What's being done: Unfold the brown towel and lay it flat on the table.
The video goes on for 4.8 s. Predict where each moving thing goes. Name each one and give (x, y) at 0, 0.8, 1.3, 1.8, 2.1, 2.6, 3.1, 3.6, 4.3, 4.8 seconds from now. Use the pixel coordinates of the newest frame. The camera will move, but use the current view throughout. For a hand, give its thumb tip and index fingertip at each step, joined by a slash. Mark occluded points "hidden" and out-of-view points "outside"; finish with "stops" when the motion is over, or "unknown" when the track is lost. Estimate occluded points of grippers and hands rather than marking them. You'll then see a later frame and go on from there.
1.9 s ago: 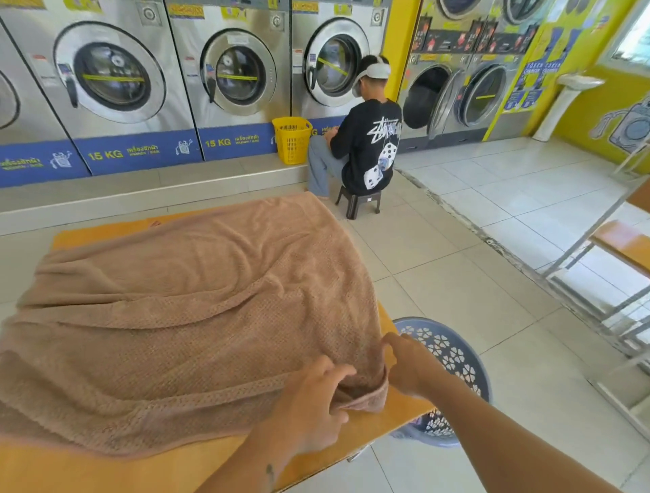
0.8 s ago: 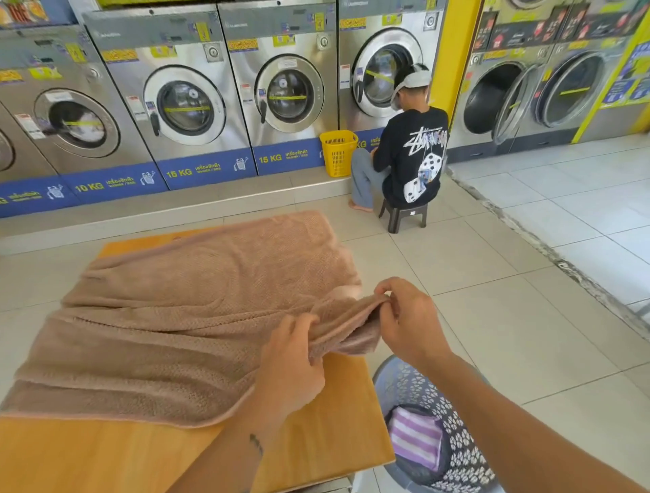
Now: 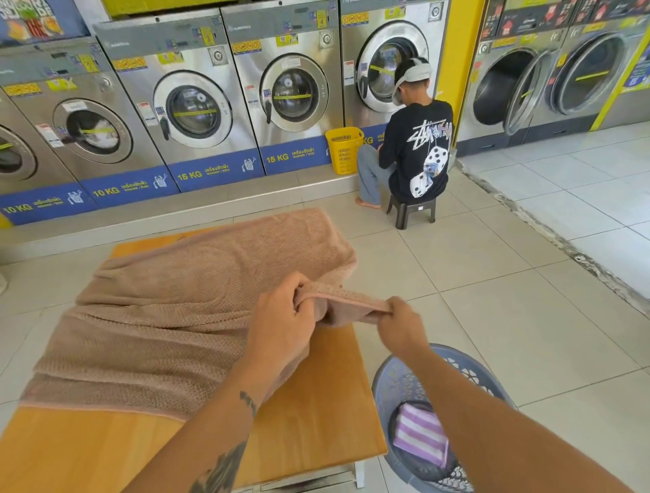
brown towel: (193, 310) (234, 314) (234, 314) (253, 284) (247, 294) (239, 298) (253, 296) (227, 301) stops
left hand: (305, 294)/(313, 300) (352, 361)/(356, 361) (345, 305)/(354, 308) (337, 276)/(341, 273) (303, 276)/(309, 274) (318, 280)/(317, 277) (322, 266)/(328, 264) (322, 268)/(329, 264) (136, 326)/(145, 320) outside
right hand: (389, 319)/(381, 318) (457, 401)/(447, 393) (410, 343)/(399, 339) (385, 295)/(375, 292) (356, 287)/(349, 280) (355, 278)/(340, 272) (399, 252)/(397, 248) (360, 269)/(354, 260) (216, 298)/(207, 286) (40, 384)/(34, 374)

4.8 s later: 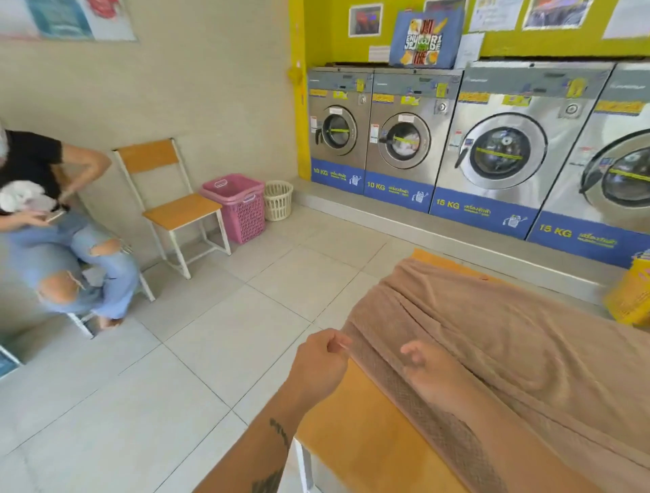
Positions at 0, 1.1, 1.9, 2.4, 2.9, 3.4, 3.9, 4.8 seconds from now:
brown towel: (508, 366) (509, 407) (512, 424) (512, 444) (512, 444) (512, 444) (509, 435) (471, 433)
left hand: (334, 352)/(354, 345) (307, 361)/(326, 361) (306, 399)/(315, 398) (333, 342)/(339, 350) (343, 258)/(348, 263) (376, 245)/(378, 250) (406, 263)/(427, 264) (420, 245)/(433, 250)
right hand: (407, 364)/(400, 349) (351, 391)/(352, 360) (361, 448)/(368, 419) (387, 392)/(383, 377) (372, 300)/(377, 291) (397, 286)/(411, 281) (416, 284)/(436, 280) (411, 270)/(428, 274)

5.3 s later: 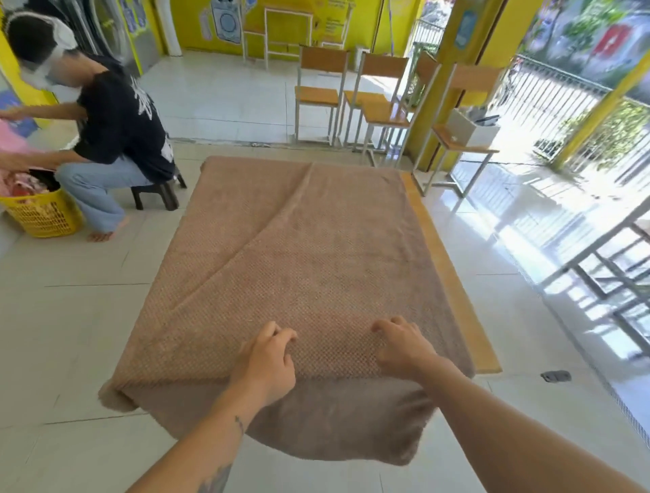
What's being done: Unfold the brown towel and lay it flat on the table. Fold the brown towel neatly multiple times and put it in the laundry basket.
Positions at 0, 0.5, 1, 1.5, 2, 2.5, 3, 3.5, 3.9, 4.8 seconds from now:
brown towel: (300, 285) (288, 273) (303, 278) (306, 280) (331, 277) (329, 278) (334, 282) (333, 278) (334, 274) (312, 279)
left hand: (296, 349)/(304, 333) (389, 367)/(389, 369) (371, 383)/(376, 362) (385, 398)/(387, 395) (293, 380)/(292, 357) (256, 401)/(262, 395) (249, 390)/(256, 369) (261, 404)/(257, 384) (299, 378)/(306, 367) (301, 380)/(307, 370)
right hand: (388, 357)/(379, 329) (474, 376)/(465, 361) (495, 369)/(486, 360) (491, 378)/(477, 357) (387, 366)/(373, 347) (367, 380)/(369, 384) (376, 373)/(365, 374) (394, 393)/(377, 376) (408, 373)/(391, 365) (422, 376)/(408, 367)

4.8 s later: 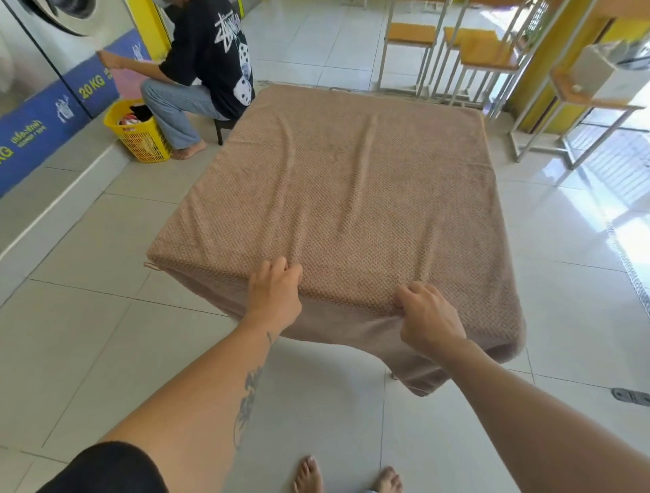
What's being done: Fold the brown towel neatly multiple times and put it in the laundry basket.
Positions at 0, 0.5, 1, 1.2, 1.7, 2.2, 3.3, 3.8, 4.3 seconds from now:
brown towel: (345, 219) (370, 225) (432, 221) (431, 221) (438, 203) (503, 173) (477, 165) (471, 157) (463, 149)
left hand: (291, 289)/(298, 281) (402, 326)/(415, 327) (519, 375)/(526, 369) (511, 379)/(506, 368) (484, 351)/(481, 355) (512, 311)/(521, 306) (419, 307)/(423, 307) (417, 214)/(422, 219) (391, 200)/(400, 212)
right hand: (413, 315)/(400, 304) (503, 327)/(479, 313) (552, 347)/(508, 329) (537, 334)/(511, 330) (507, 312)/(515, 313) (517, 309)/(509, 292) (457, 202)/(468, 213) (435, 233)/(421, 226) (438, 163)/(428, 166)

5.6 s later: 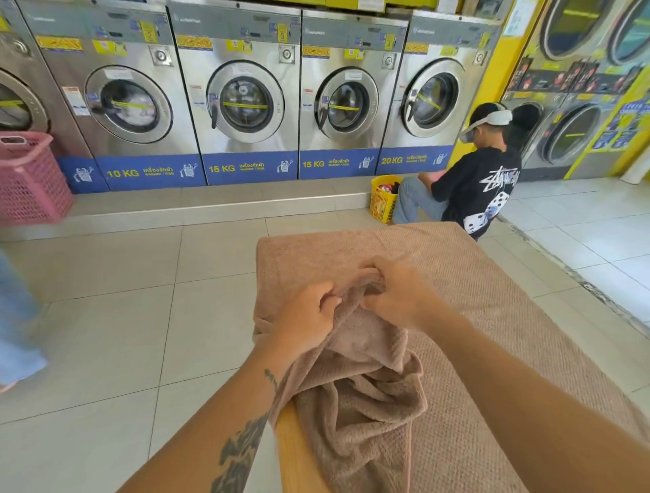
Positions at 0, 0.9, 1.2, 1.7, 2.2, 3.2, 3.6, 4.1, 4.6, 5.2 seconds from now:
brown towel: (416, 351) (386, 343) (392, 344) (419, 334) (452, 340) (400, 334) (400, 334) (400, 334) (404, 322) (415, 302)
left hand: (334, 292)/(325, 308) (226, 287)/(230, 284) (330, 213)/(345, 213) (502, 211)/(512, 188) (615, 252)/(609, 247) (572, 314)/(572, 313) (550, 282)/(553, 281) (462, 252)/(464, 252) (455, 278)/(448, 275) (447, 265)/(441, 269)
right hand: (363, 293)/(362, 283) (440, 259)/(440, 264) (476, 286)/(487, 294) (614, 305)/(599, 296) outside outside (633, 327)/(611, 319) (531, 267)/(522, 265) (500, 270)/(497, 269) (502, 225)/(498, 224)

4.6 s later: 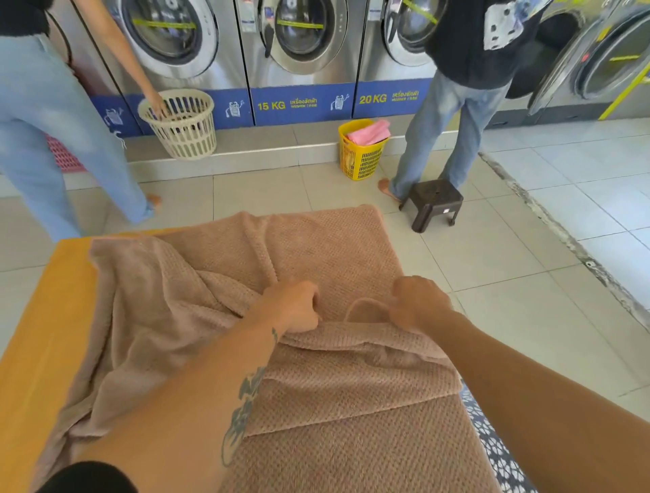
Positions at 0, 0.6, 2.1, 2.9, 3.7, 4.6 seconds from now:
brown towel: (279, 351) (275, 337) (276, 417) outside outside outside
left hand: (316, 315)/(315, 306) (299, 299)/(297, 301) (152, 391)/(175, 382) outside outside outside
right hand: (393, 304)/(394, 298) (403, 231)/(396, 231) (349, 354)/(337, 326) outside outside outside

